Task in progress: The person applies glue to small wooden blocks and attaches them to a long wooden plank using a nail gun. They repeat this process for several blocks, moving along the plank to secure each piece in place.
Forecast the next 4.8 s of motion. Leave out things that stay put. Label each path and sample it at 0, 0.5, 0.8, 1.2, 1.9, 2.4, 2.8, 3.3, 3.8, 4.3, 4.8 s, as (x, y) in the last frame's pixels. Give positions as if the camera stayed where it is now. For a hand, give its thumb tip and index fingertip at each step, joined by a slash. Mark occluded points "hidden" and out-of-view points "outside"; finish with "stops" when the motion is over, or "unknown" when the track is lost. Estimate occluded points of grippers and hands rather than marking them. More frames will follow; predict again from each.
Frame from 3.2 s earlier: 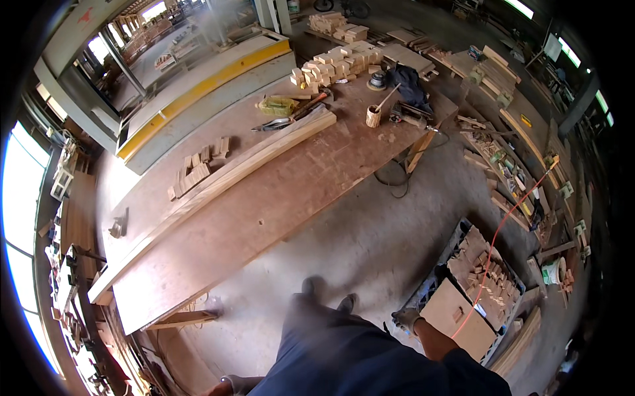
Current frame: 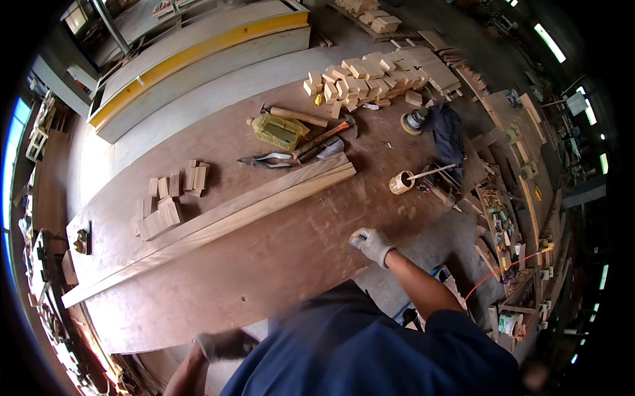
long wooden plank: (218, 229) (218, 229) (216, 253) (200, 282) (200, 298) (191, 294) (198, 293) stops
long wooden plank: (213, 215) (213, 215) (212, 242) (198, 271) (197, 286) (188, 281) (196, 280) stops
small wooden block: (174, 211) (174, 211) (174, 211) (174, 211) (174, 211) (174, 211) (174, 211) (180, 211) (190, 212) (202, 220) (283, 214)
small wooden block: (178, 210) (178, 210) (178, 210) (178, 210) (178, 210) (178, 210) (178, 210) (189, 208) (214, 213) (214, 213) (285, 211)
left hand: (256, 355)/(260, 349) (271, 218)/(259, 185) (275, 237)/(263, 208) (282, 263)/(281, 237) (301, 271)/(303, 260) (286, 283)/(286, 264) (191, 218)/(179, 214) (188, 216)/(184, 211) (196, 217)/(185, 213) (218, 223)/(208, 220) (283, 226)/(281, 220)
right hand: (351, 240)/(353, 239) (372, 255)/(374, 254) (370, 252)/(372, 247) (376, 252)/(388, 237) (378, 269)/(376, 241) (366, 277)/(365, 248) (349, 278)/(348, 247) (351, 279)/(349, 248) (349, 277)/(347, 247) (347, 279)/(345, 249) (343, 278)/(340, 249)

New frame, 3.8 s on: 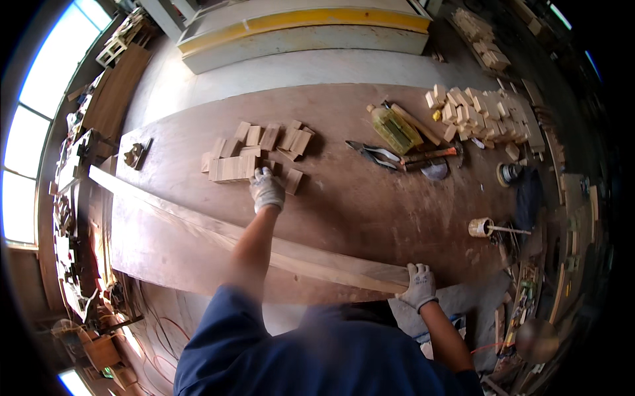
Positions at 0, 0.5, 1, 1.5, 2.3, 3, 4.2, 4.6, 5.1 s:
small wooden block: (275, 170) (285, 183) (372, 211) (419, 230) (449, 237) (468, 248) (466, 240) (467, 238) (476, 246)
small wooden block: (294, 181) (294, 181) (370, 208) (414, 226) (436, 236) stops
long wooden glue brush: (509, 230) (509, 230) (509, 230) (509, 230) (508, 225) (515, 231) (516, 236) (514, 238) (518, 248)
left hand: (277, 178)/(266, 169) (299, 192)/(288, 185) (364, 222)/(364, 216) (410, 241)/(406, 225) (442, 243)/(439, 236) (451, 245)/(458, 248) (456, 245)/(457, 241) (452, 239)/(457, 238) (460, 238)/(468, 241)
right hand: (398, 294)/(410, 266) (396, 295)/(408, 267) (393, 292)/(403, 265) (398, 296)/(402, 269) (490, 217)/(489, 215) (501, 223)/(498, 224) (508, 226)/(502, 227) (511, 229)/(504, 229) (511, 240)/(503, 238)

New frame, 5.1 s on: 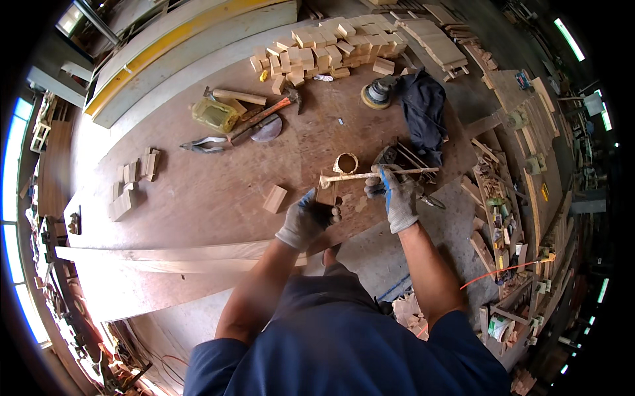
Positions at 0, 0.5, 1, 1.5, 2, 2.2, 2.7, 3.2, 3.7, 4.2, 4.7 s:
small wooden block: (326, 192) (322, 188) (323, 189) (317, 188) (315, 188) (312, 185) (311, 188) (309, 185) (307, 185) (290, 194) (254, 236)
long wooden glue brush: (380, 174) (375, 186) (378, 182) (385, 181) (380, 192) (372, 216) (374, 197) (371, 224) (368, 215) (387, 159) (373, 143)
left hand: (310, 189)/(329, 188) (305, 190)/(325, 190) (305, 190)/(325, 191) (300, 191)/(321, 190) (298, 193)/(317, 190) (293, 190)/(313, 186) (302, 197)/(318, 195) (291, 190)/(311, 187) (288, 191)/(308, 187) (272, 200)/(292, 195) (247, 244)/(255, 240)
right hand: (383, 167)/(374, 169) (374, 181)/(365, 180) (377, 179)/(369, 175) (384, 176)/(376, 174) (374, 191)/(368, 187) (366, 215)/(362, 211) (372, 196)/(366, 191) (367, 223)/(360, 219) (361, 219)/(357, 218) (379, 157)/(374, 155) (319, 251)/(326, 229)

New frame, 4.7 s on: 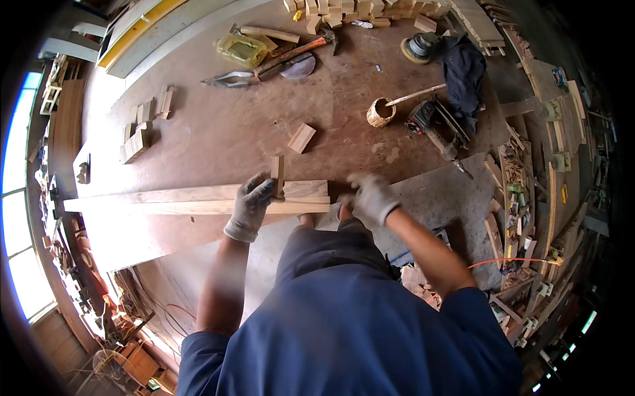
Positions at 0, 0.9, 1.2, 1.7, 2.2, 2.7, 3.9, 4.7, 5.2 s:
small wooden block: (277, 174) (290, 206) (306, 208) (321, 203) (320, 203) (323, 204) stops
gray and red pneumatic nail gun: (437, 126) (437, 126) (437, 126) (437, 126) (437, 126) (437, 126) (428, 126) (374, 214) (369, 213)
left hand: (269, 182)/(277, 179) (287, 220)/(289, 211) (297, 222)/(296, 201) (311, 212)/(317, 193) (310, 213)/(314, 192) (319, 215)/(323, 190) (320, 214)/(324, 192) (319, 211)/(323, 195) (321, 209)/(325, 195)
right hand: (343, 200)/(353, 177) (325, 196)/(332, 181) (330, 211)/(332, 194) (333, 210)/(332, 192) (332, 210)/(331, 193) (361, 216)/(361, 204) (433, 142)/(438, 125) (373, 224)/(372, 214) (368, 223)/(368, 213)

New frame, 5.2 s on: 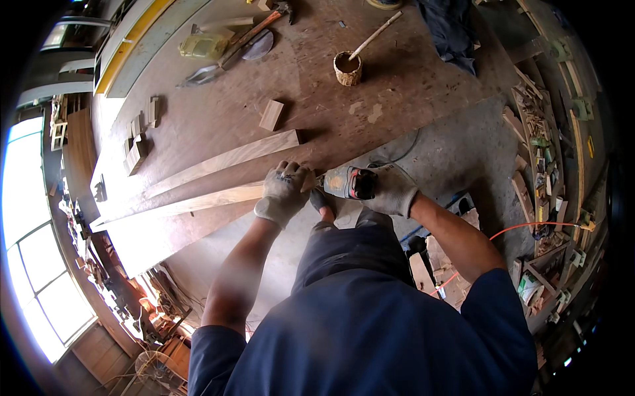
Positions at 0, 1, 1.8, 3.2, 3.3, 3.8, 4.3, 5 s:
small wooden block: (310, 181) (310, 181) (308, 181) (286, 183) (287, 182) (299, 177) (299, 177) (293, 183)
gray and red pneumatic nail gun: (355, 183) (358, 182) (355, 183) (298, 148) (289, 146) (275, 150) (258, 161) (249, 171)
left hand: (306, 185)/(307, 170) (307, 185)/(307, 172) (308, 186)/(310, 168) (328, 172)/(324, 162) (330, 172)/(325, 164) (341, 170)/(337, 159) (340, 162)/(337, 145) (331, 167)/(325, 147)
right hand: (356, 195)/(357, 184) (361, 197)/(360, 184) (361, 201)/(361, 186) (313, 168)/(311, 153) (303, 167)/(303, 153) (292, 165)/(290, 151) (276, 166)/(284, 149) (268, 170)/(278, 158)

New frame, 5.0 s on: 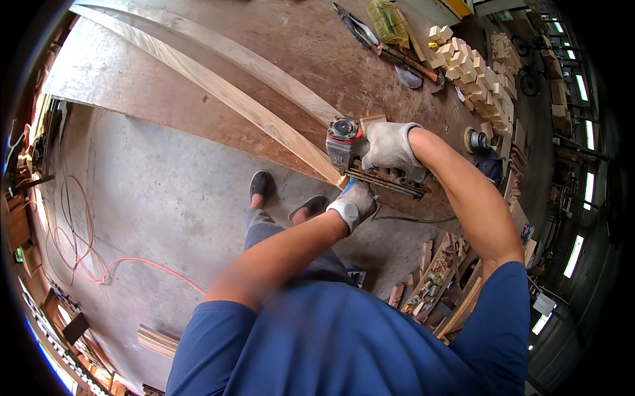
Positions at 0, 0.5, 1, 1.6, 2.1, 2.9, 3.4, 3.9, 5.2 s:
small wooden block: (343, 182) (343, 182) (349, 185) (355, 188) stops
small wooden block: (374, 120) (374, 120) (374, 120) (374, 120) (374, 120) (375, 124) (403, 148) (413, 146) (423, 157)
long wooden glue brush: (468, 169) (468, 169) (468, 169) (468, 169) (468, 169) (468, 169) (461, 165) (477, 178) (482, 195)
gray and red pneumatic nail gun: (351, 148) (349, 148) (403, 164) (444, 199) (435, 191) (446, 210) stops
left hand: (366, 195)/(373, 179) (369, 196)/(374, 179) (352, 188)/(354, 184) (332, 175)/(333, 172) (331, 178)/(334, 172) (370, 133)/(369, 123) (399, 156)/(395, 143) (403, 148)/(402, 151) (415, 145)/(418, 158)
right hand: (369, 166)/(380, 166) (368, 166)/(379, 167) (403, 192)/(406, 185) (438, 210)/(446, 208) (422, 203)/(440, 191) (443, 167)/(447, 172) (442, 156)/(438, 156) (460, 166)/(452, 170) (470, 190)/(464, 185)

